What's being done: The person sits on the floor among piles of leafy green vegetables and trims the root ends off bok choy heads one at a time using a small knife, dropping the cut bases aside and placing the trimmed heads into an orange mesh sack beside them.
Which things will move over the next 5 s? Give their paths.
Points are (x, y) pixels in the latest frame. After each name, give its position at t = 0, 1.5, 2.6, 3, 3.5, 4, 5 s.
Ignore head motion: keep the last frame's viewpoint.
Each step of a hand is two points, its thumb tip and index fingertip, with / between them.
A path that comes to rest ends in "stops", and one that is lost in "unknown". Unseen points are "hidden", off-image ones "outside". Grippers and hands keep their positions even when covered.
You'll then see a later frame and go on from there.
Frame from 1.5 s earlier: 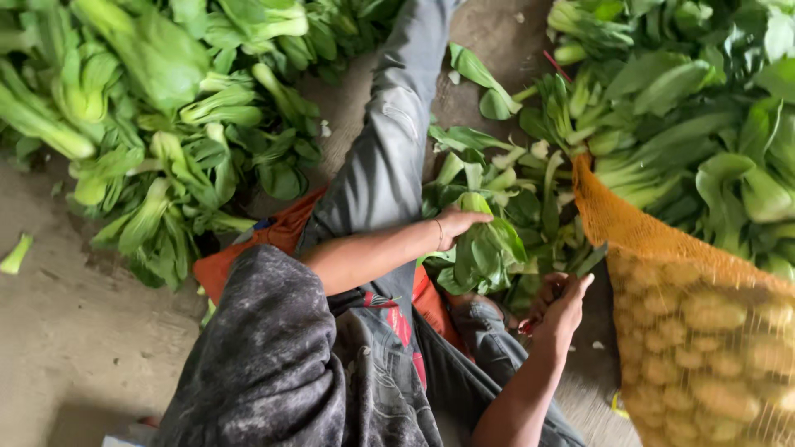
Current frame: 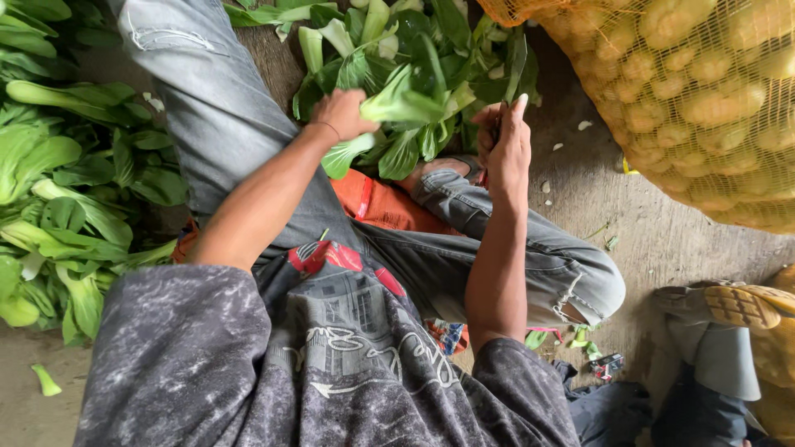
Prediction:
small knife with red handle: (512, 89) (404, 128) (416, 132) (446, 114) (441, 133) (417, 130) (419, 109)
small bok choy head: (400, 99) (390, 130) (380, 143) (405, 129) (401, 143) (383, 136) hidden
left hand: (379, 126)/(363, 111) (401, 138)/(410, 126) (385, 157)/(399, 144) (409, 154)/(410, 98) (405, 160)/(418, 136) (387, 127)/(409, 140) outside
right hand: (522, 99)/(477, 124) (409, 134)/(426, 139) (398, 156)/(402, 125) (409, 134)/(427, 123) (428, 157)/(448, 148) (427, 132)/(435, 136) (428, 118)/(430, 126)

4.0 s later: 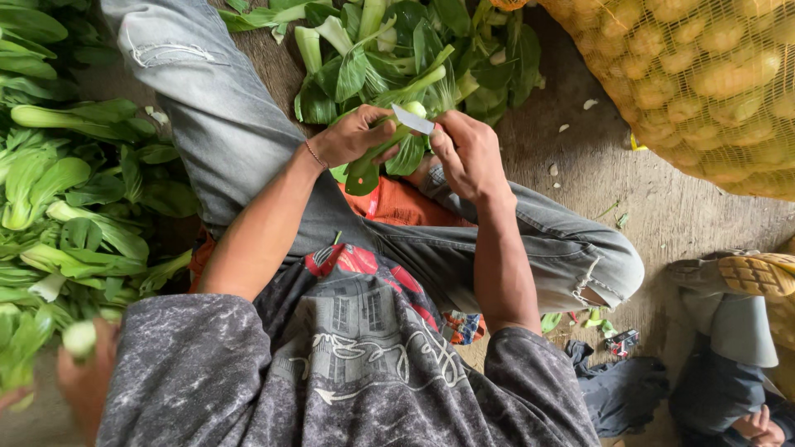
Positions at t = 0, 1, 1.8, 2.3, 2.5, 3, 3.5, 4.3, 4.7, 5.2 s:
small knife with red handle: (425, 125) (425, 104) (480, 93) (486, 93) (497, 93) (499, 95) (483, 97) (484, 84) (421, 119) (391, 145)
large bok choy head: hidden hidden outside outside outside outside outside (371, 25) (382, 99) (378, 122)
left hand: (395, 125)/(417, 136) outside/(17, 11) outside outside outside outside outside (383, 40)/outside (388, 124)/(390, 57) (385, 157)/(399, 98)
right hand: (436, 127)/(443, 130) (435, 113)/(437, 120) (488, 99)/(472, 108) (495, 100)/(479, 108) (506, 101)/(488, 107) (508, 104)/(491, 111) (491, 108)/(475, 115) (485, 99)/(481, 83) (431, 126)/(449, 124) (402, 156)/(426, 141)

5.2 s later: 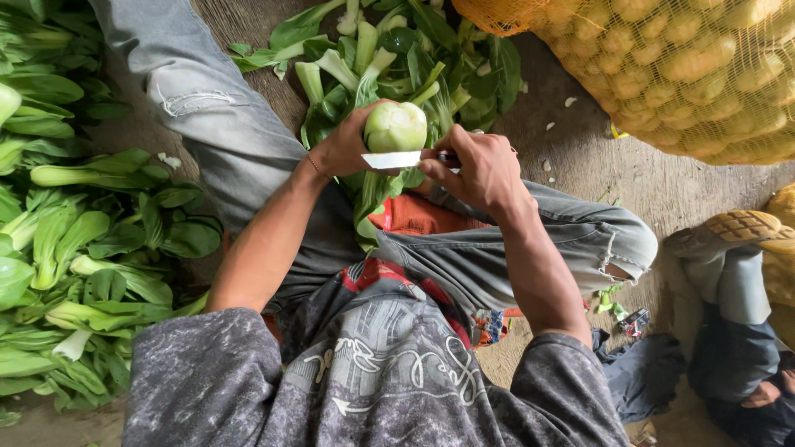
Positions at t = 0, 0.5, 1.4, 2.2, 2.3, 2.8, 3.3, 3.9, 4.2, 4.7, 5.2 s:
small knife with red handle: (410, 158) (409, 161) (463, 90) (400, 150) (400, 152) (405, 160) (395, 169) (395, 163) (429, 145) (446, 119) (433, 86)
large bok choy head: (393, 139) (390, 139) (388, 137) (389, 130) (389, 130) (393, 136) (392, 139) (387, 136) (389, 147) (377, 142) (383, 123)
left hand: (402, 170)/(408, 115) (397, 182)/(408, 121) (401, 173)/(394, 103) (399, 164)/(389, 99) (401, 164)/(390, 100) (407, 168)/(391, 107) (407, 170)/(391, 106) (404, 169)/(381, 101) (406, 176)/(386, 112) (398, 182)/(375, 107) (386, 124)/(371, 83)
right hand: (422, 166)/(441, 150) (427, 160)/(447, 146) (460, 110)/(476, 116) (409, 160)/(431, 150) (408, 161)/(430, 151) (412, 169)/(436, 161) (404, 179)/(426, 169) (402, 172)/(427, 161) (419, 152)/(442, 149) (457, 118)/(471, 128) (384, 136)/(410, 104)

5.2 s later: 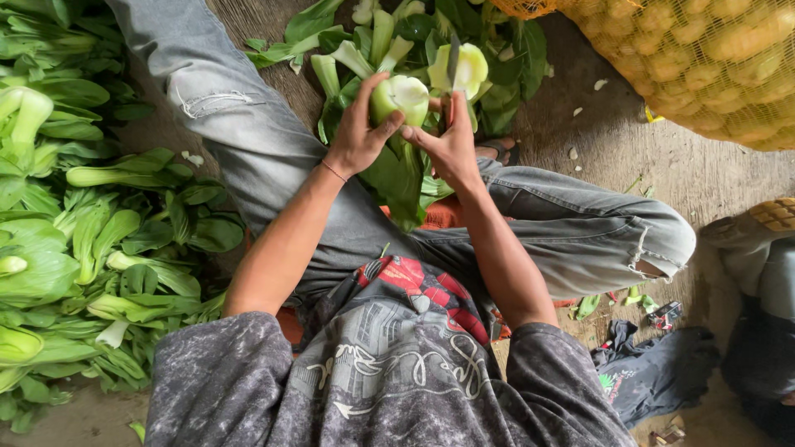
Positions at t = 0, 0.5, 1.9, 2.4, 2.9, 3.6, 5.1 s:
small knife with red handle: (452, 77) (486, 78) (442, 123) (446, 113) (447, 93) (406, 132) (447, 98)
large bok choy head: (400, 118) (423, 133) (386, 110) (393, 114) (384, 107) (394, 126) hidden
left hand: (403, 119)/(387, 76) (402, 105)/(343, 46) (409, 140)/(391, 85) (409, 138)/(388, 94) (404, 132)/(386, 86) (413, 151)/(396, 108) unknown
right hand: (401, 131)/(428, 97) (438, 137)/(453, 91) (451, 121)/(458, 129) (444, 123)/(462, 129) (452, 110)/(460, 123) (429, 128)/(446, 129) (442, 103)/(454, 112)

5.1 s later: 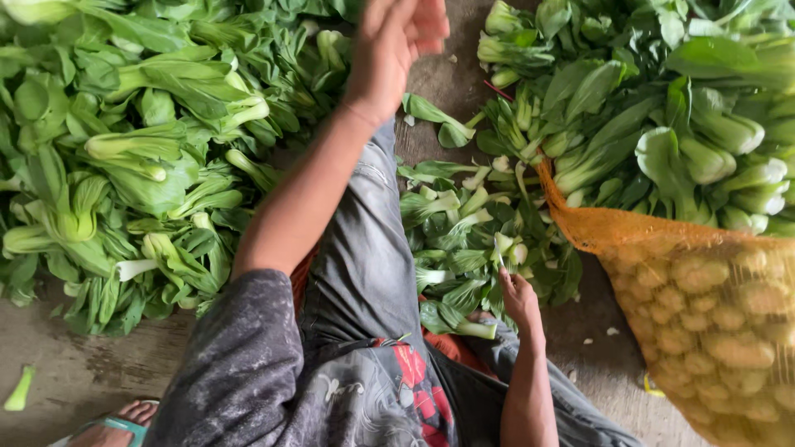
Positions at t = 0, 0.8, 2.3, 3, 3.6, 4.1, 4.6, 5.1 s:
small knife with red handle: (502, 263) (532, 281) (530, 286) (546, 286) (497, 283) (488, 290) (542, 270) (485, 296)
bok choy head: hidden (580, 175) (500, 274) (487, 270) (485, 260) (480, 269) (476, 291) (475, 279)
right hand: (498, 263)/(501, 277) (531, 294)/(529, 298) (495, 289)/(531, 268) (546, 294)/(547, 276) (503, 292)/(515, 300) (488, 298)/(510, 307) (541, 279)/(547, 299) (491, 305)/(508, 315)

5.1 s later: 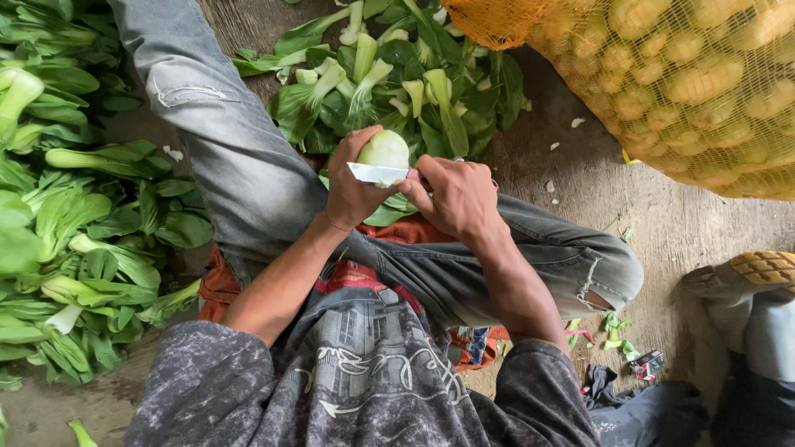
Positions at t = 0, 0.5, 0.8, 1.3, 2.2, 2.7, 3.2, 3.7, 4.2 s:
small knife with red handle: (393, 175) (396, 171) (418, 138) (477, 116) (488, 94) (460, 115) (521, 121) (551, 129) (540, 128)
bok choy head: (381, 158) (381, 165) (378, 177) (370, 146) (249, 77) hidden hidden hidden hidden
left hand: (412, 181)/(374, 127) (408, 179)/(373, 133) (408, 188)/(371, 131) (397, 156)/(373, 118) (221, 80)/(207, 81) (234, 84)/(204, 65) (454, 65)/(448, 49) (510, 41)/outside (541, 22)/(498, 4)
right hand: (401, 182)/(427, 182) (402, 177)/(427, 181) (424, 148)/(440, 163) (485, 122)/(449, 144) (476, 103)/(465, 91) (450, 120)/(447, 121) (503, 136)/(498, 123) (531, 142)/(526, 128) (518, 141)/(513, 127)

